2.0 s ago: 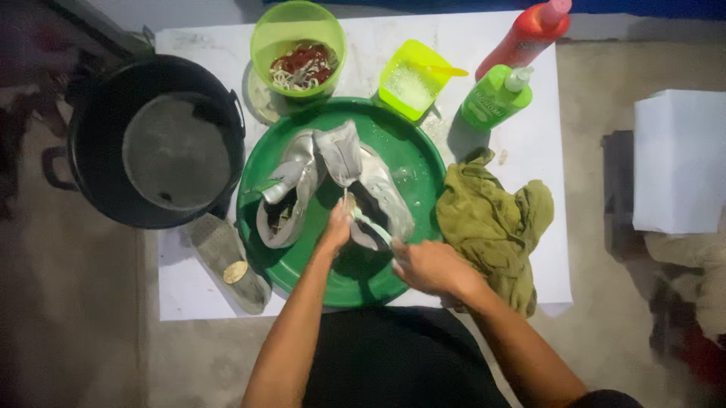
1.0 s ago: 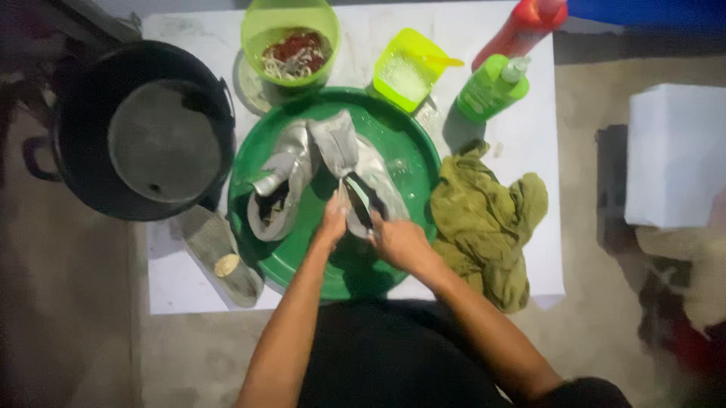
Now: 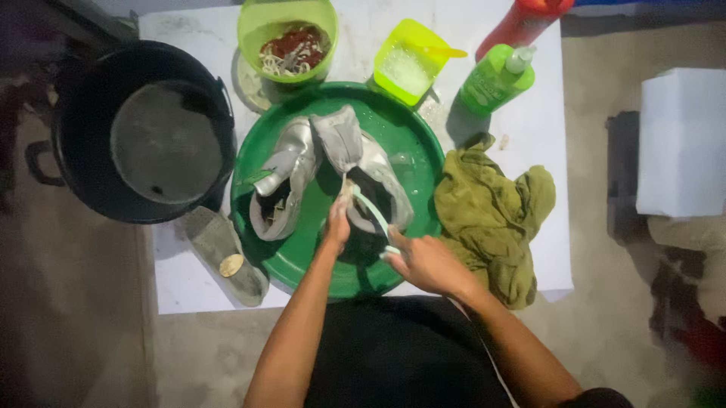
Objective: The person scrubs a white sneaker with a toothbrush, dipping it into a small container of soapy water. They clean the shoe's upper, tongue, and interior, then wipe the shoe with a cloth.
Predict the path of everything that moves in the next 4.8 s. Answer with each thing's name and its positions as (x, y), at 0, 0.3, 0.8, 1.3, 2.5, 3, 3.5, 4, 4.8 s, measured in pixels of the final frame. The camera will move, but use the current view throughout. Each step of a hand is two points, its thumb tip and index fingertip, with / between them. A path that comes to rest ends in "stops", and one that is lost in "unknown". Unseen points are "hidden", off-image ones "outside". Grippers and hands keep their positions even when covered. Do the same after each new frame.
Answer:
mint-green and white scrub brush: (380, 220) (374, 228) (382, 225) (384, 231) (381, 225) (382, 212) (379, 208) (387, 220) (378, 199)
left hand: (341, 201)/(349, 196) (337, 205)/(342, 197) (340, 198)/(342, 192) (341, 198)/(343, 193) (335, 199)/(340, 194) (345, 193)/(350, 181) (348, 195)/(352, 180) (347, 193)/(346, 177) (345, 197)/(351, 182)
right hand: (390, 259)/(393, 234) (377, 261)/(380, 232) (393, 266)/(394, 235) (395, 272)/(395, 240) (386, 262)/(387, 230) (398, 255)/(392, 221) (393, 234)/(388, 220) (404, 250)/(396, 226) (392, 229)/(387, 206)

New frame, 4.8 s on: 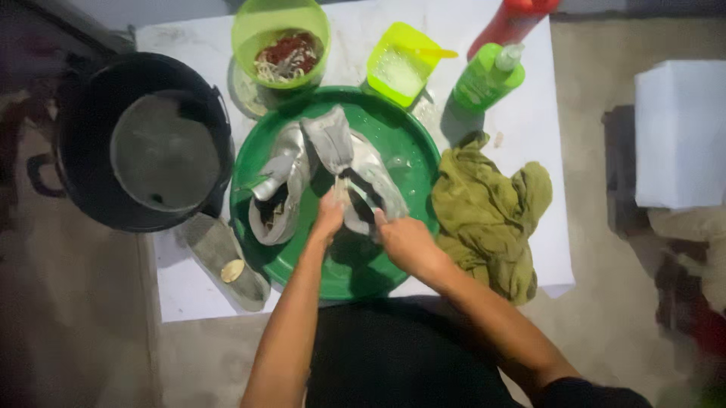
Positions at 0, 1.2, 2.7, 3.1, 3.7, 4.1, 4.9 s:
mint-green and white scrub brush: (371, 204) (364, 200) (377, 212) (374, 213) (376, 217) (375, 223) (370, 206)
right hand: (386, 233)/(380, 211) (376, 227)/(371, 202) (395, 241)/(390, 225) (385, 236)/(386, 236) (391, 245)/(386, 222) (397, 253)/(386, 226) (389, 242)/(381, 212)

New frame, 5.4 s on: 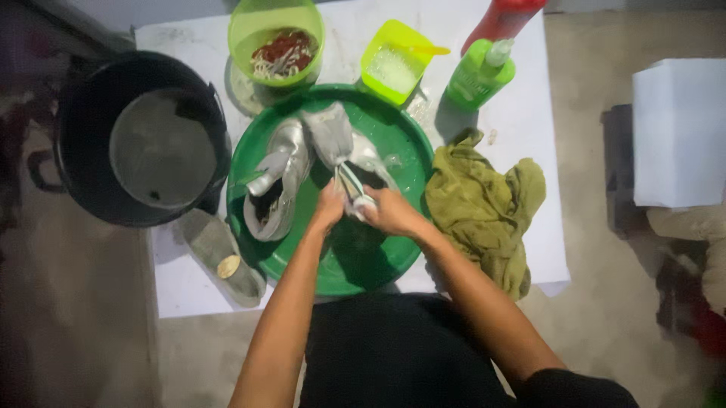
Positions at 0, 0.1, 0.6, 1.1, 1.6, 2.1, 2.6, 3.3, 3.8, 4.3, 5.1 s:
white sneaker: (355, 168) (355, 169) (357, 171) (354, 166) (358, 161) (356, 163) (360, 163) (360, 159) (362, 162) (368, 157) (374, 163)
mint-green and white scrub brush: (356, 190) (365, 196) (372, 200) (360, 190) (356, 184) (364, 193) (359, 176) (366, 188) (360, 175) (379, 195) (381, 206)
left hand: (342, 192)/(345, 182) (342, 192)/(345, 181) (343, 196)/(334, 177) (345, 193)/(336, 174) (351, 191)/(339, 170) (347, 178)/(324, 154) (349, 180)/(339, 157) (349, 180)/(345, 166) (358, 183)/(346, 158) (370, 188)/(358, 165) (376, 193)/(366, 176)
right hand: (360, 208)/(360, 186) (382, 217)/(374, 204) (384, 228)/(380, 209) (371, 218)/(369, 193) (363, 195)/(354, 193) (354, 186)/(353, 186) (363, 188)/(365, 182) (349, 171)/(346, 177) (359, 183)/(361, 169) (364, 170)/(362, 176) (372, 181)/(363, 172)

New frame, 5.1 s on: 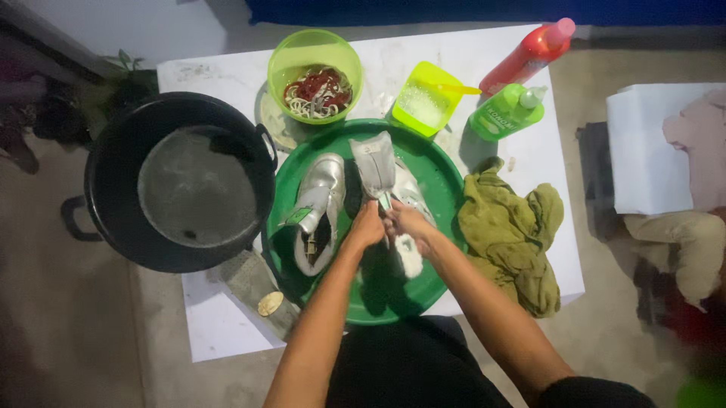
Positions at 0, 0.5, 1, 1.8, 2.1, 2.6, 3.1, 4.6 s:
left hand: (388, 219)/(377, 203) (384, 218)/(380, 194) (385, 199)/(361, 165) (388, 211)/(371, 188) (381, 206)/(374, 187) (383, 206)/(375, 192) (384, 210)/(372, 185) (382, 205)/(375, 180)
right hand: (389, 210)/(379, 200) (389, 202)/(385, 190) (389, 205)/(379, 201) (387, 199)/(384, 202) (393, 215)/(390, 214) (395, 219)/(389, 208) (395, 220)/(388, 213) (394, 209)/(388, 207)

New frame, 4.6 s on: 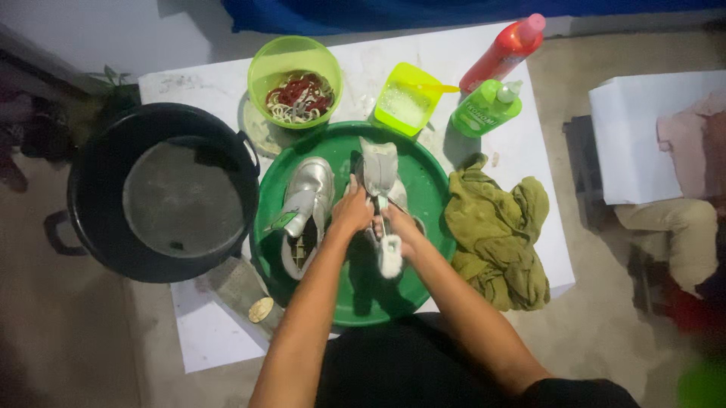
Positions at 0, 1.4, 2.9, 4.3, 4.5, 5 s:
white sneaker: (382, 190) (385, 207) (374, 181) (405, 189) (398, 187) (399, 187)
mint-green and white scrub brush: (387, 236) (376, 231) (357, 231) (399, 232) stops
left hand: (371, 206)/(362, 182) (381, 222)/(367, 218) (370, 210)/(372, 200) (400, 219)/(400, 213) (405, 201)/(403, 203) (402, 218)/(402, 217)
right hand: (383, 210)/(377, 207) (410, 238)/(412, 230) (389, 212)/(386, 198) (425, 194)/(427, 190) (414, 202)/(418, 197) (420, 192)/(420, 193)

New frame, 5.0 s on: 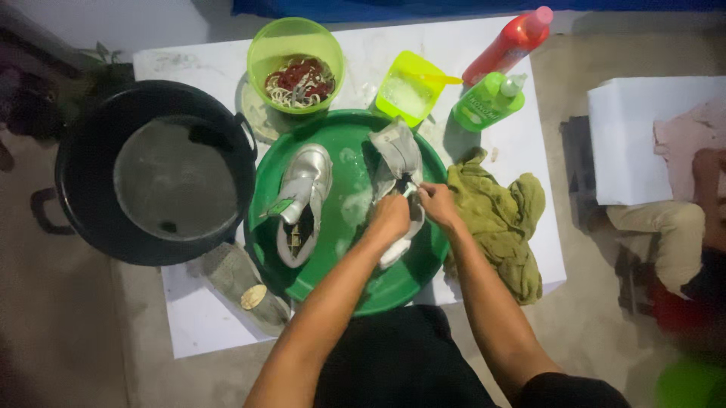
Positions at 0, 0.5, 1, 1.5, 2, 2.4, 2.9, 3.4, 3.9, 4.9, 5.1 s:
white sneaker: (398, 181) (399, 180) (392, 184) (394, 185) (394, 183) (387, 183) (376, 175) stops
mint-green and white scrub brush: (397, 229) (394, 227) (390, 226) (394, 224) (391, 224) (382, 228) (379, 222) (371, 225) (372, 221) (373, 218) (373, 231)
left hand: (400, 213)/(400, 212) (399, 216)/(397, 214) (395, 203)/(393, 200) (396, 198)/(397, 190) (397, 196)/(395, 190) (390, 207)/(388, 200) (383, 199)/(384, 175) (379, 202)/(376, 199) (377, 202)/(375, 195) (381, 196)/(381, 193) (377, 210)/(379, 206)
right hand: (419, 188)/(418, 189) (420, 188)/(419, 182) (407, 189)/(414, 182) (406, 190)/(409, 193) (409, 194)/(408, 192) (407, 190)/(404, 185) (397, 182)/(395, 180) (393, 182)/(389, 177) (395, 183)/(393, 182) (401, 183)/(399, 176) (401, 180)/(399, 173)

